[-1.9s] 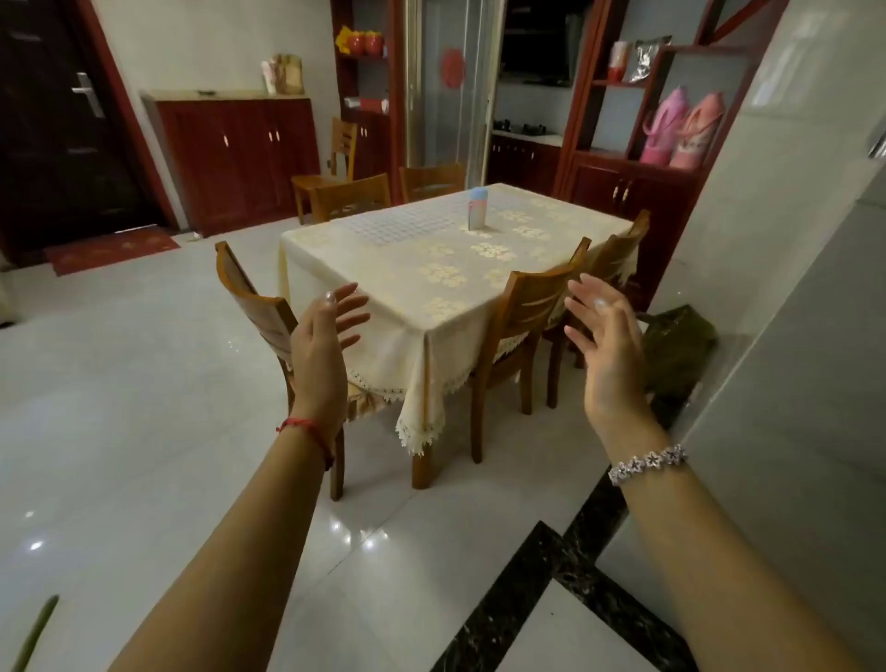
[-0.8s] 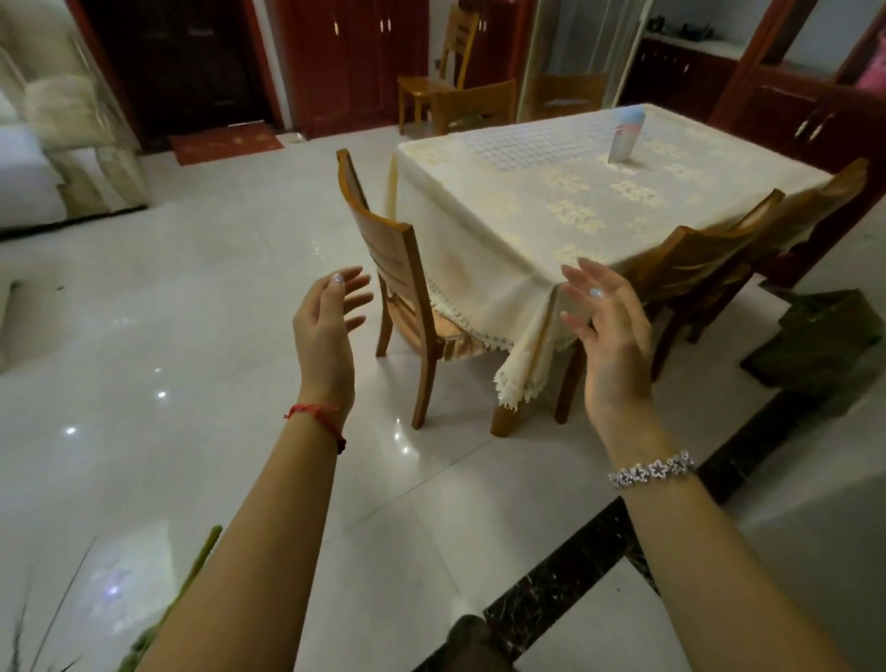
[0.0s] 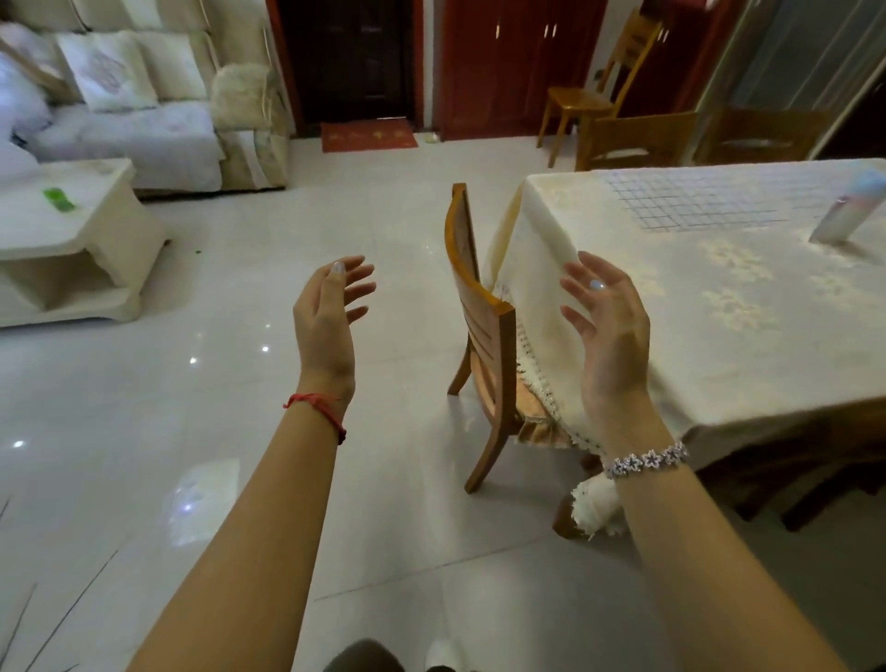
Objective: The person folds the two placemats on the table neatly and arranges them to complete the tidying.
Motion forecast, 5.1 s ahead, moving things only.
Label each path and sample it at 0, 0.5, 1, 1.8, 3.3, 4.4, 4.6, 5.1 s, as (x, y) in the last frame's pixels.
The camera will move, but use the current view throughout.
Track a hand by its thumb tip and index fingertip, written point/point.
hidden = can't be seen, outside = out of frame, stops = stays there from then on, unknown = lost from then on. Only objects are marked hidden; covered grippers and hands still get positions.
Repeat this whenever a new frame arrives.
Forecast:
left hand: (337, 268)/(365, 259) (319, 188)/(341, 182) (294, 114)/(313, 114) (362, 67)/(374, 69) (475, 41)/(484, 43) (600, 32)/(606, 33) (614, 32)/(620, 34) (656, 44)/(662, 49)
right hand: (587, 280)/(575, 256) (508, 187)/(496, 167) (437, 130)/(434, 121) (461, 74)/(456, 67) (531, 51)/(531, 44) (628, 42)/(633, 33) (636, 42)/(640, 33) (674, 55)/(680, 48)

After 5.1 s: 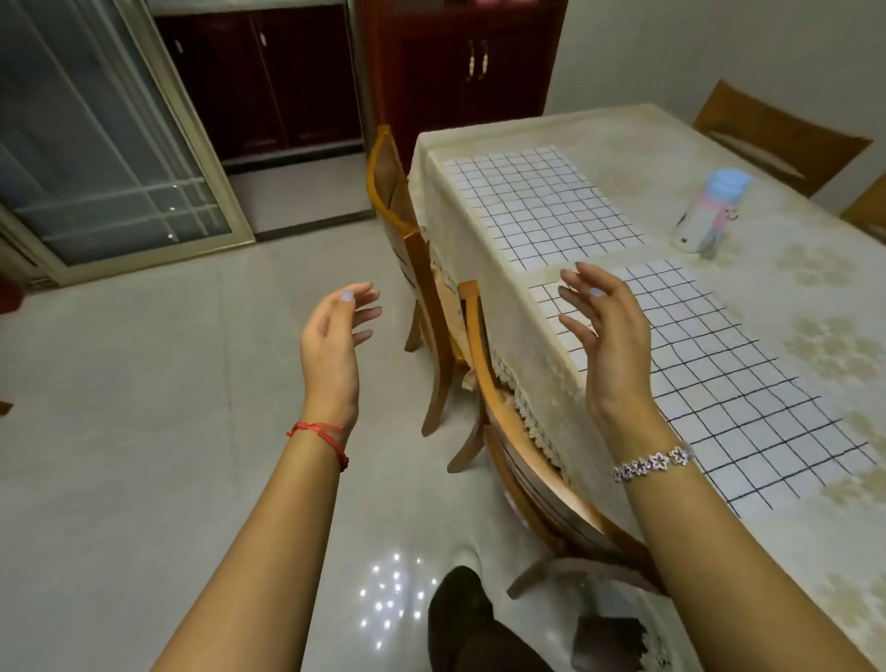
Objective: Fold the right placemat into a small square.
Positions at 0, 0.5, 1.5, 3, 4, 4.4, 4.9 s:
left hand: (343, 293)/(373, 286) (476, 190)/(499, 192) (660, 226)/(677, 233) (656, 342)/(670, 320) (661, 331)/(657, 337) (641, 323)/(653, 325) (648, 286)/(650, 290)
right hand: (591, 289)/(575, 267) (665, 226)/(658, 206) (846, 357)/(858, 334) (712, 415)/(753, 405) (731, 427)/(732, 428) (750, 436)/(751, 431) (781, 423)/(780, 424)

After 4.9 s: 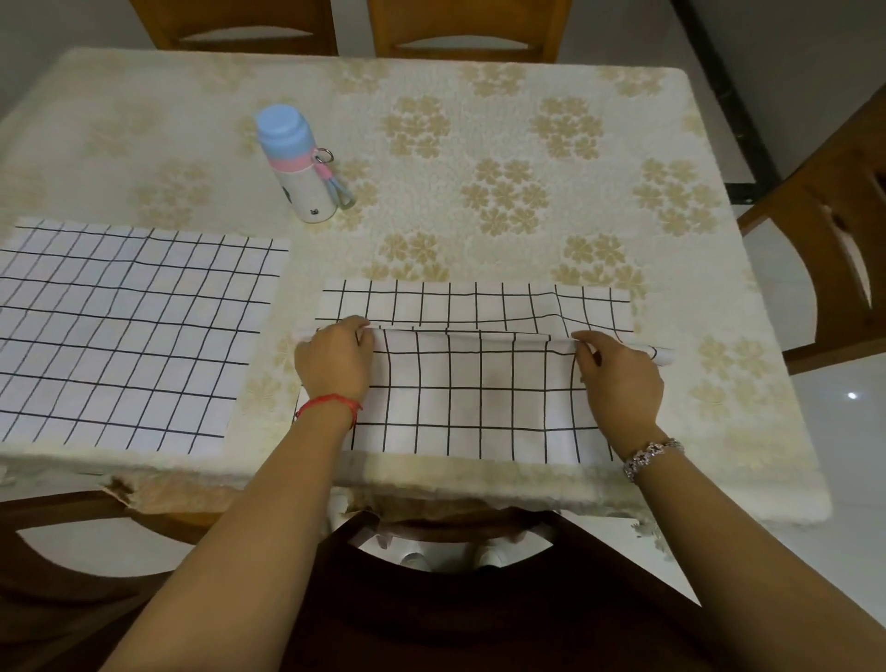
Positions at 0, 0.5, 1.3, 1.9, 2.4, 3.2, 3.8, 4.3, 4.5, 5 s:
white placemat with black grid pattern: (478, 349) (475, 293) (470, 335) (480, 343) (491, 344) stops
left hand: (359, 326)/(362, 320) (349, 265)/(354, 256) (347, 361)/(346, 354) (350, 371)/(332, 355) (336, 368)/(329, 367) (345, 357)/(332, 378) (361, 356)/(330, 346) (474, 396)/(467, 364) (475, 396)/(467, 365) (439, 385)/(431, 353)
right hand: (583, 341)/(576, 334) (593, 305)/(594, 279) (583, 393)/(581, 360) (550, 388)/(549, 369) (546, 405)/(560, 367) (555, 405)/(568, 377) (541, 399)/(551, 369) (495, 415)/(512, 373) (532, 405)/(557, 364) (604, 394)/(643, 368)

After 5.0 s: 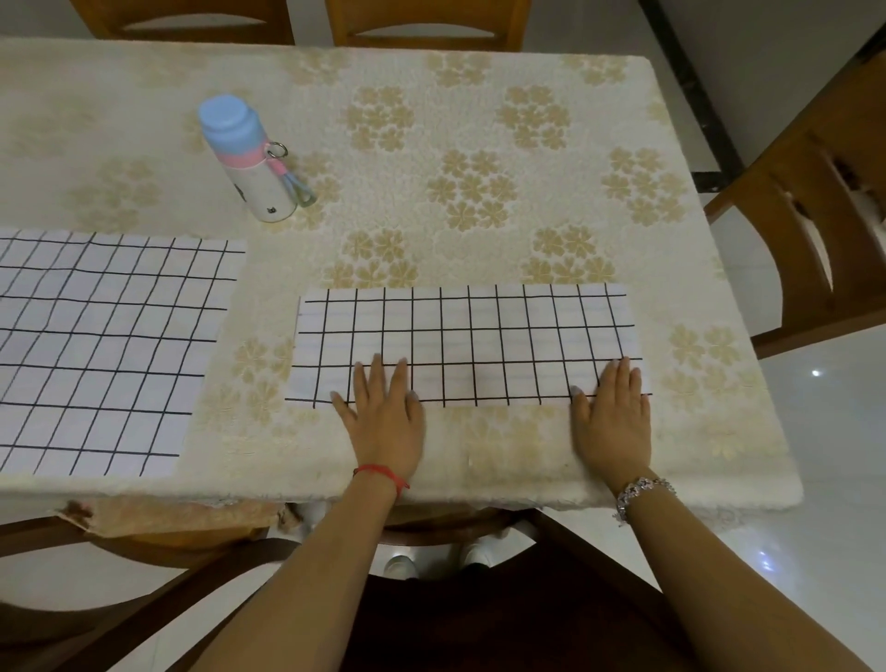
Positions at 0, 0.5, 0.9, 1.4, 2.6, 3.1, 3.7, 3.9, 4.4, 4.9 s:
white placemat with black grid pattern: (468, 344) (468, 344) (468, 344) (470, 344) (482, 343) (481, 344) (540, 327) (543, 323) (558, 340) (568, 344)
left hand: (409, 389)/(400, 355) (328, 393)/(304, 377) (301, 391)/(280, 407) (301, 379)/(289, 387) (385, 358)/(385, 372) (377, 359)/(383, 367) (516, 336)/(508, 313) (543, 359)/(534, 323) (491, 389)/(499, 341) (490, 392)/(495, 344)
right hand: (578, 389)/(616, 361) (565, 388)/(600, 349) (424, 419)/(439, 369) (407, 450)/(417, 388) (426, 438)/(452, 416) (421, 438)/(440, 380) (487, 342)/(488, 310) (551, 341)/(541, 350) (606, 380)/(594, 368) (638, 388)/(631, 384)

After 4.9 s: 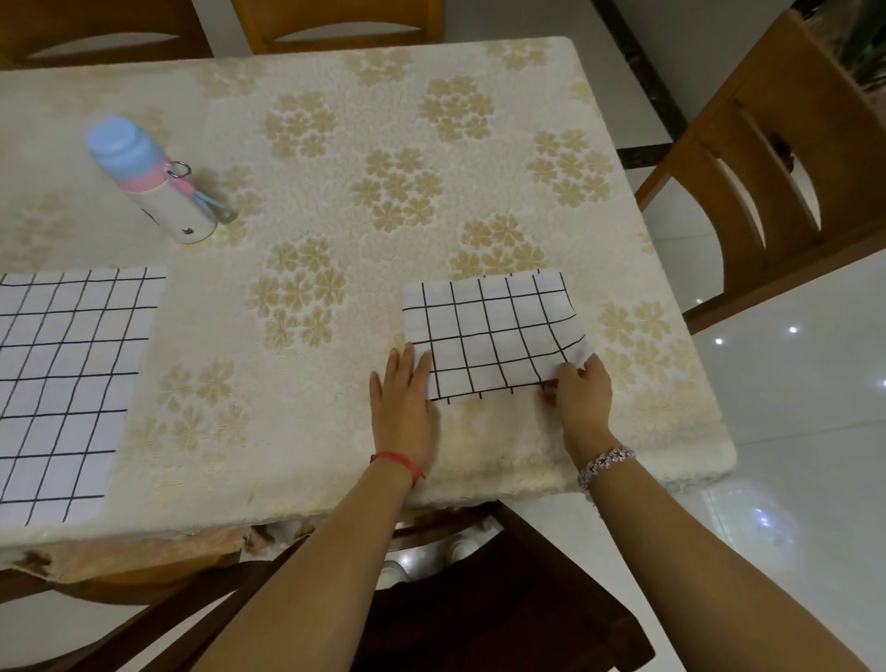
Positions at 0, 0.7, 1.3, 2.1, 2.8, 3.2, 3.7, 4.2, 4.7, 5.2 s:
white placemat with black grid pattern: (496, 335) (496, 335) (496, 335) (496, 335) (484, 345) (411, 333) (385, 344) (403, 362) (413, 356) (420, 361)
left hand: (423, 393)/(424, 343) (465, 400)/(439, 349) (427, 338)/(423, 305) (431, 366)/(419, 329) (412, 334)/(410, 339) (351, 353)/(333, 358) (303, 357)/(330, 374) (300, 363)/(311, 335) (355, 358)/(343, 371) (365, 351)/(360, 365)
right hand: (568, 372)/(560, 369) (505, 365)/(506, 322) (512, 370)/(535, 336) (513, 373)/(534, 340) (491, 383)/(503, 341) (409, 415)/(404, 356) (426, 412)/(409, 380) (453, 411)/(443, 386) (477, 378)/(479, 384) (489, 368)/(495, 392)

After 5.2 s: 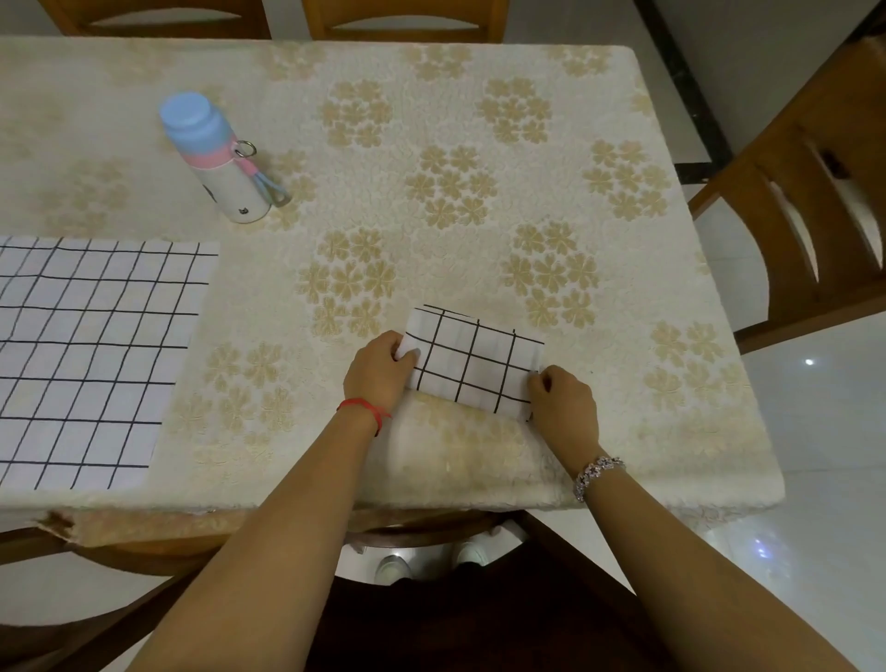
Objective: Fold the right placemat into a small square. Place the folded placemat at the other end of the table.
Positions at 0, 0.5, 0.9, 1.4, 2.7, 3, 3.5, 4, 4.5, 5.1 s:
white placemat with black grid pattern: (471, 362) (474, 358) (478, 359) (477, 353) (473, 358) (475, 360) (476, 377) (425, 365) (200, 421) outside
left hand: (414, 346)/(411, 360) (419, 341)/(408, 318) (462, 346)/(468, 312) (472, 354)/(472, 317) (377, 343)/(369, 362) (415, 368)/(390, 396) (412, 382)/(406, 377) (353, 377)/(350, 381) (105, 488)/(103, 474) outside
right hand: (537, 375)/(545, 401) (540, 370)/(545, 395) (540, 370)/(546, 395) (487, 364)/(499, 331) (543, 362)/(558, 351) (543, 375)/(553, 367) (535, 396)/(537, 412) (486, 362)/(483, 369) (272, 376)/(263, 383) outside

